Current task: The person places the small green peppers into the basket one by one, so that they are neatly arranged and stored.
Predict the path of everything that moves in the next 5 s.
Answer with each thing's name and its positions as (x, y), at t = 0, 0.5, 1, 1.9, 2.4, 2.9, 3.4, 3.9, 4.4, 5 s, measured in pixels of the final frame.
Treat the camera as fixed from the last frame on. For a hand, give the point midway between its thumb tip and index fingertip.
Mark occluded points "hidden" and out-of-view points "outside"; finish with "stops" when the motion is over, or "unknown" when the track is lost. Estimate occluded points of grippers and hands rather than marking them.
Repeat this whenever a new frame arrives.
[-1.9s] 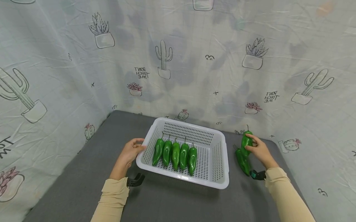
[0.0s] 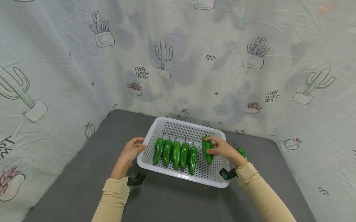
small green pepper: (207, 149) (204, 154) (202, 158) stops
right hand: (204, 146) (199, 151) (197, 155) (197, 156) (198, 151) (205, 141) (223, 136) (233, 141) (239, 152) (242, 156)

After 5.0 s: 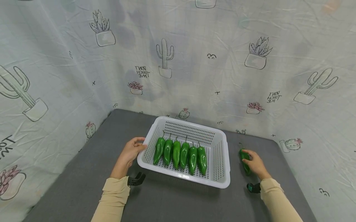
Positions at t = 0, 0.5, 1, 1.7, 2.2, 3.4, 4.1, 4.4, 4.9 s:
small green pepper: (245, 161) (244, 160) (242, 160) (242, 158) (241, 152) (219, 144) (211, 154) (211, 155) (212, 157)
right hand: (242, 156) (241, 156) (237, 156) (236, 153) (237, 145) (213, 138) (203, 149) (203, 152) (203, 156)

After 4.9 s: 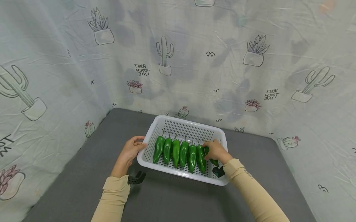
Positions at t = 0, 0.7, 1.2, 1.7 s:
small green pepper: (211, 155) (210, 157) (209, 162) (209, 161)
right hand: (202, 155) (203, 156) (202, 154) (207, 148)

